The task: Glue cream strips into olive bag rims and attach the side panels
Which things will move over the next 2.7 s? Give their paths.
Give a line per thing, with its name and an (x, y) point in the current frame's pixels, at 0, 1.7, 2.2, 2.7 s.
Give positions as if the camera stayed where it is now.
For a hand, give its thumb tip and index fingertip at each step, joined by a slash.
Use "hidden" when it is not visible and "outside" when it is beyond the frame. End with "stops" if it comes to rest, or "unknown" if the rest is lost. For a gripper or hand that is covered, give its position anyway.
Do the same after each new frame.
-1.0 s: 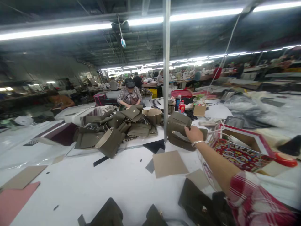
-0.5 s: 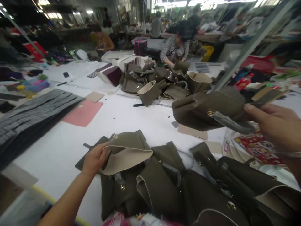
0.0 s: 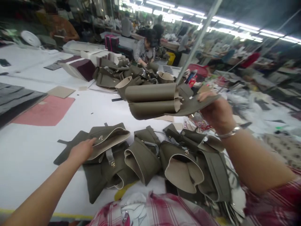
olive bag with flap and wrapped handle: (162, 100) hidden (183, 94) (183, 94)
olive bag with cream lining: (96, 143) (74, 160) (73, 157) (83, 148)
right hand: (210, 95)/(205, 101) (131, 136)/(130, 132) (87, 157)/(91, 150) (97, 137)/(96, 137)

